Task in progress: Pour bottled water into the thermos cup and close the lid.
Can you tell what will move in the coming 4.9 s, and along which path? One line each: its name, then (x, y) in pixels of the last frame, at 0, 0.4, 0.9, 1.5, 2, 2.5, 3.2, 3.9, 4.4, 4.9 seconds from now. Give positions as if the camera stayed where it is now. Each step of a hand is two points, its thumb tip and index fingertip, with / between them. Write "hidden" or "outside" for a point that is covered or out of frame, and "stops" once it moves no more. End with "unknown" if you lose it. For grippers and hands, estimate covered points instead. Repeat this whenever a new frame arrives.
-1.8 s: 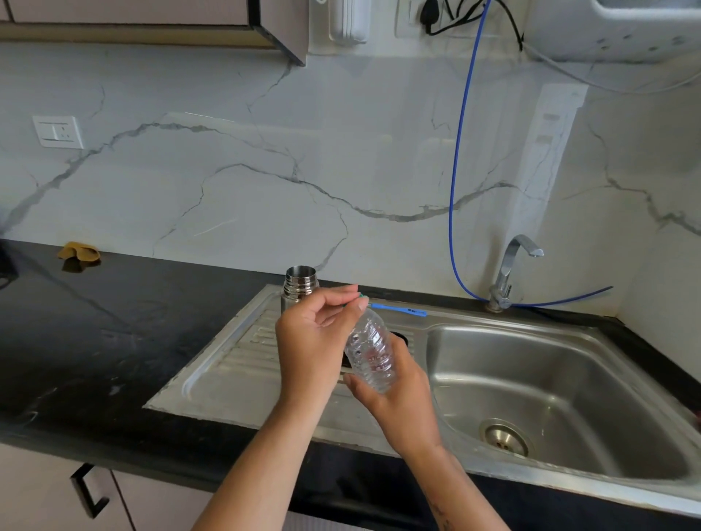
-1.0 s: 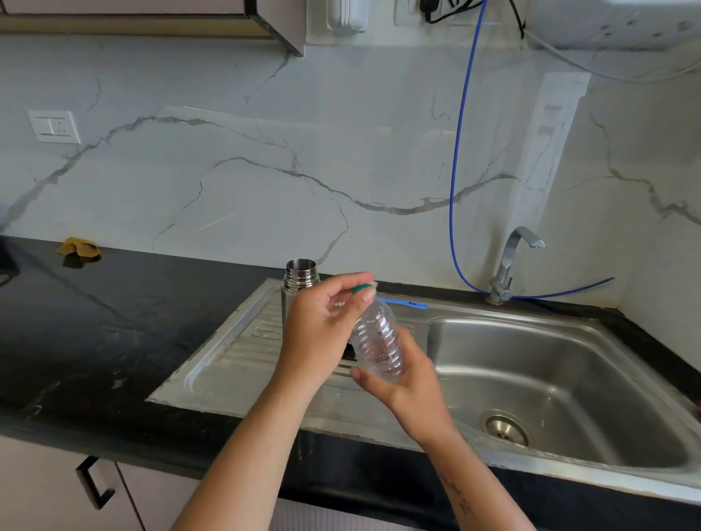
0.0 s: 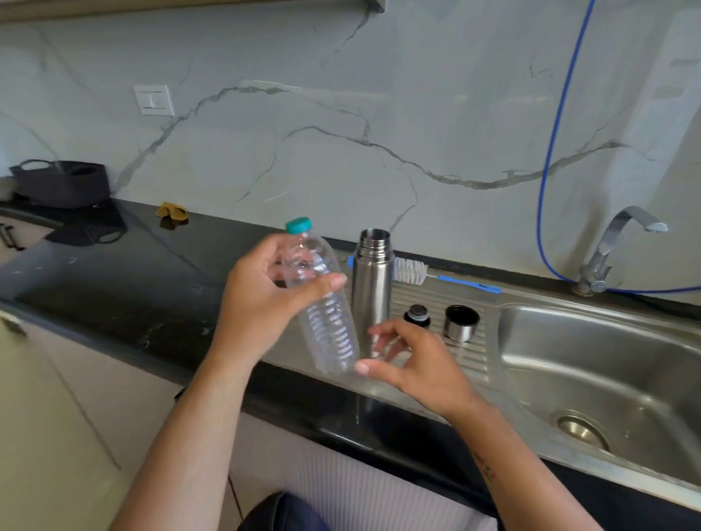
clear plastic water bottle with teal cap: (321, 301) (248, 269) (249, 268) stops
black thermos stopper: (417, 317) (417, 317) (417, 317) (417, 317) (406, 322) (421, 239) (372, 231) (372, 235) stops
left hand: (340, 282)/(316, 243) (269, 248)/(237, 225) (268, 253)/(235, 229) (350, 260)/(344, 254) (391, 304)/(367, 274) (390, 302)/(366, 274) (390, 304)/(368, 278) (391, 304)/(372, 277) stops
right hand: (357, 369)/(372, 340) (358, 383)/(365, 388) (361, 379)/(366, 386) (381, 354)/(382, 364) (414, 323)/(394, 299) (407, 237)/(413, 222) (362, 246)/(360, 211) (362, 249)/(371, 239) (372, 254)/(356, 248) (362, 263)/(359, 245)

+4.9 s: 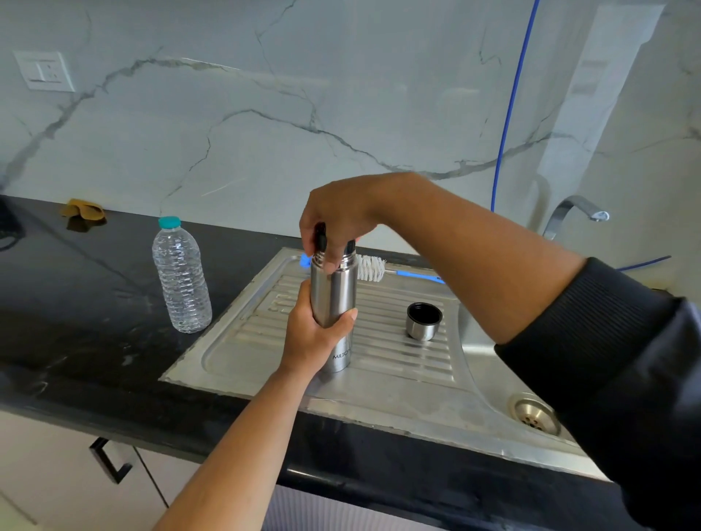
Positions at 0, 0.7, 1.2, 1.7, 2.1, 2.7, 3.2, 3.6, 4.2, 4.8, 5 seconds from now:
steel thermos cup lid: (424, 321) (424, 321) (424, 321) (424, 321) (424, 321) (424, 321) (424, 321) (424, 321) (411, 306) (326, 211) (331, 241)
right hand: (319, 270)/(315, 248) (318, 256)/(333, 246) (311, 244)/(346, 245) (305, 243)/(352, 236) (310, 227)/(342, 240) (303, 243)/(331, 232) (306, 224)/(345, 236) (348, 200)/(362, 224) (396, 311)/(404, 297) (317, 202)/(338, 189) (320, 237)/(321, 207)

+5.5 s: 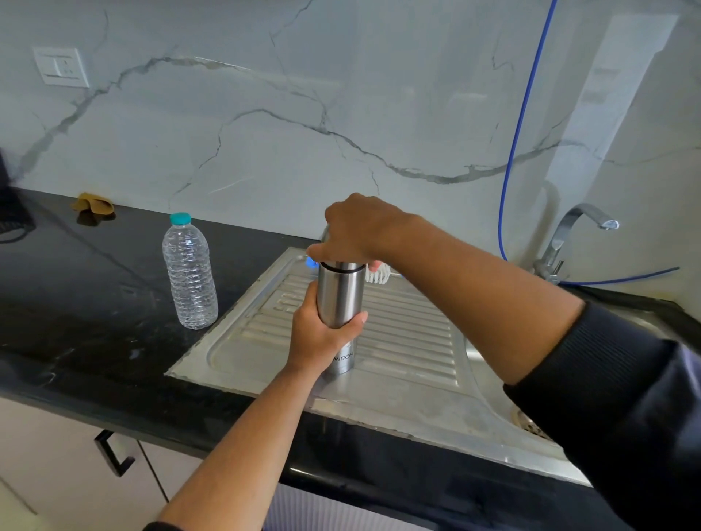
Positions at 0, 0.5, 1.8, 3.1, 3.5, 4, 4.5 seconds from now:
left hand: (366, 315)/(341, 285) (366, 316)/(341, 285) (367, 318)/(340, 286) (368, 318)/(341, 285) (367, 318)/(342, 286) (368, 316)/(340, 287) (365, 336)/(340, 301)
right hand: (313, 251)/(340, 238) (317, 258)/(340, 244) (318, 248)/(349, 248) (319, 250)/(350, 239) (316, 248)/(330, 245) (330, 222)/(345, 240) (327, 291)/(352, 249)

